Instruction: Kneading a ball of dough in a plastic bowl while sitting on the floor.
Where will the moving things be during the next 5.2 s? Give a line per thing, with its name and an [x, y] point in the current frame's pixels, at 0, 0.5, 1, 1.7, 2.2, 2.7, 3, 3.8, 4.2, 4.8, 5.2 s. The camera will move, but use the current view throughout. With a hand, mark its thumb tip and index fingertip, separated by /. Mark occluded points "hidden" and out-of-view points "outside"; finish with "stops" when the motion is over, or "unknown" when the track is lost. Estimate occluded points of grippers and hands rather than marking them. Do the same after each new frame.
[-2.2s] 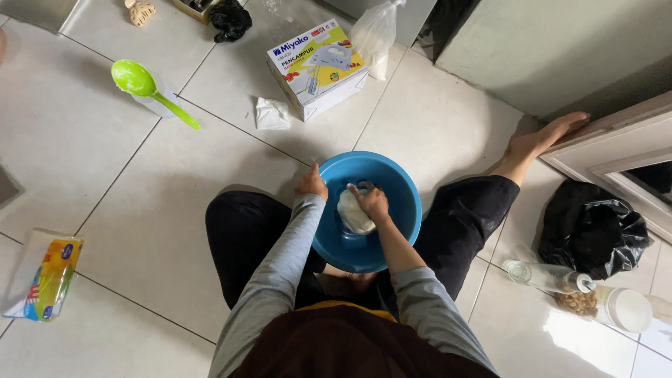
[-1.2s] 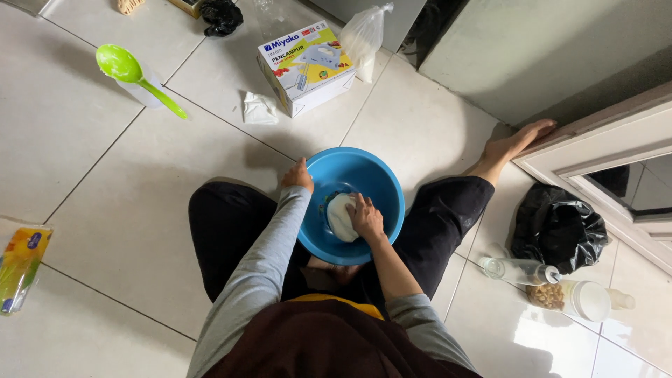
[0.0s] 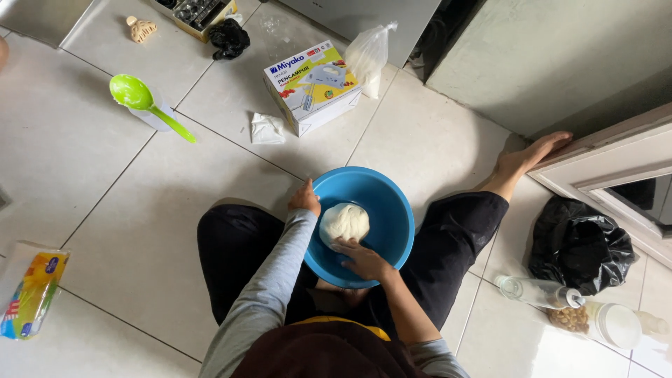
ball of white dough: [344, 226] [342, 227] [343, 252] [347, 226] [346, 248] [355, 247] [351, 241] [376, 242] [364, 213] [360, 232] [357, 233]
right hand: [342, 262]/[334, 246] [338, 199]/[357, 200] [334, 263]/[343, 260] [340, 195]/[350, 197] [328, 236]/[340, 232] [328, 255]/[333, 235] [330, 226]/[333, 221] [398, 211]/[395, 224] [350, 225]/[343, 220] [372, 204]/[369, 200] [350, 202]/[344, 191]

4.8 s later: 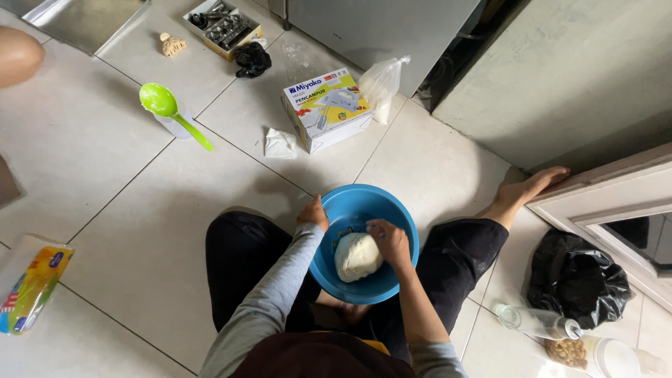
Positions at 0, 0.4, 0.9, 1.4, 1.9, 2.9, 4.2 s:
ball of white dough: [357, 256] [353, 257] [347, 269] [348, 248] [347, 257] [364, 232] [355, 270]
right hand: [369, 228]/[367, 224] [348, 226]/[343, 215] [338, 282]/[343, 260] [329, 233]/[336, 225] [329, 240]/[339, 233] [342, 256]/[347, 235] [336, 273]/[343, 258]

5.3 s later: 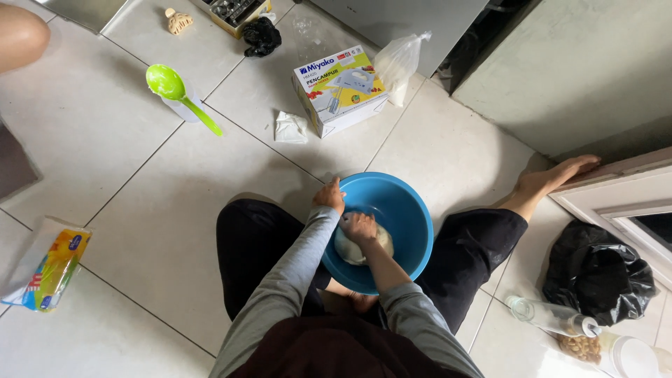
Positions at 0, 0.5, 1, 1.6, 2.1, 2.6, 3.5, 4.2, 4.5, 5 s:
ball of white dough: [361, 240] [370, 261] [396, 247] [365, 233] [368, 235] [365, 233] [369, 251] [360, 250] stops
right hand: [338, 215]/[355, 217] [344, 258]/[354, 258] [432, 233]/[428, 244] [359, 225]/[374, 222] [340, 225]/[348, 216] [345, 219]/[354, 210] [374, 256]/[364, 253] [347, 236]/[358, 223] [353, 256]/[363, 238] [375, 249]/[378, 234]

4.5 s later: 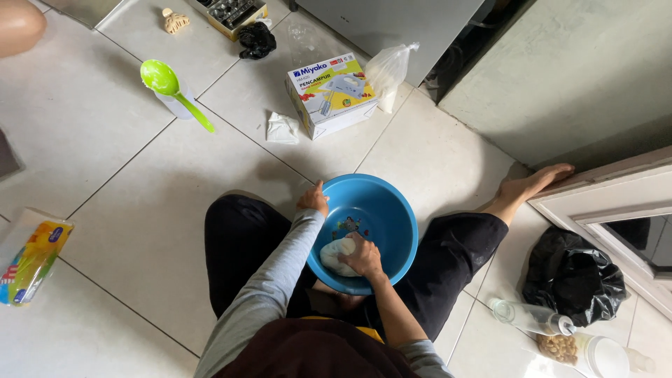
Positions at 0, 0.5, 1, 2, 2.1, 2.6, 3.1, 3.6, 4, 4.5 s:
ball of white dough: [342, 256] [347, 254] [354, 237] [352, 226] [352, 225] [347, 247] [350, 245] [348, 233] [349, 243] [349, 254]
right hand: [336, 257]/[346, 240] [357, 250]/[361, 235] [353, 225]/[355, 223] [336, 204]/[354, 207] [328, 210]/[341, 210] [331, 237]/[331, 234] [337, 233]/[351, 220] [336, 207]/[359, 206] [341, 222]/[349, 213] [346, 248]/[351, 237]

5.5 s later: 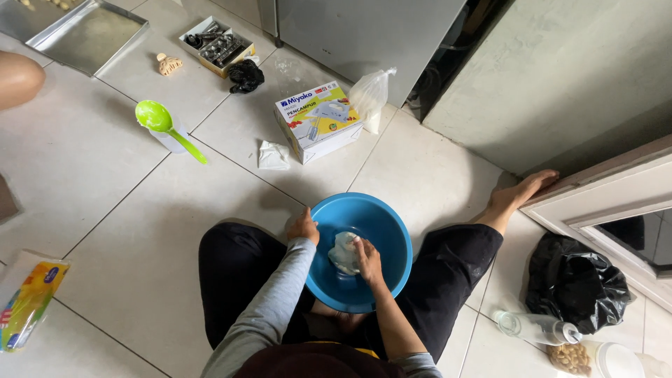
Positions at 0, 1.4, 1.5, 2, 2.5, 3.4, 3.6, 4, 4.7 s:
ball of white dough: [348, 253] [343, 256] [344, 256] [345, 268] [346, 280] [342, 269] [344, 272] [348, 286] [336, 274]
blue plastic bowl: [356, 252] [353, 268] [354, 267] [352, 265] [352, 260] [354, 266] stops
left hand: [314, 222]/[308, 210] [321, 228]/[314, 214] [319, 228]/[311, 214] [316, 230]/[308, 215] [327, 217]/[310, 223] [321, 231]/[310, 219] stops
right hand: [354, 238]/[355, 242] [326, 233]/[336, 231] [327, 233]/[336, 231] [332, 281]/[338, 270] [330, 302]/[337, 270] [316, 263]/[323, 254] [322, 276]/[328, 265] [340, 312]/[342, 290] [315, 256]/[321, 253]

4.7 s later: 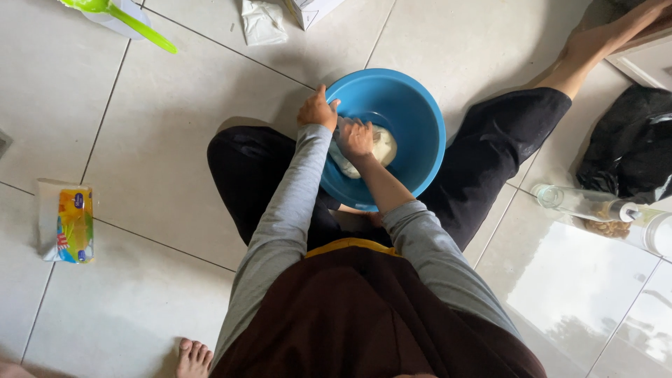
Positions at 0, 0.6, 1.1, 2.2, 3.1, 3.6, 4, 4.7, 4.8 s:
ball of white dough: [363, 148] [367, 148] [363, 147] [377, 127] [367, 140] [358, 157] [359, 156] [383, 119] [382, 110]
blue plastic bowl: [379, 140] [382, 132] [383, 132] [378, 126] stops
left hand: [337, 101]/[322, 90] [337, 96]/[322, 85] [335, 99]/[323, 88] [327, 99]/[316, 83] [325, 101]/[314, 86] [326, 101]/[316, 87] [325, 99]/[315, 87] [323, 106]/[314, 90] [323, 105]/[313, 90]
right hand: [337, 130]/[343, 126] [406, 134]/[411, 133] [373, 137]/[388, 136] [370, 154]/[365, 133] [389, 104]/[381, 121] [342, 146]/[352, 148] [342, 173]/[349, 129] [395, 121]/[404, 104] [376, 120]/[393, 101]

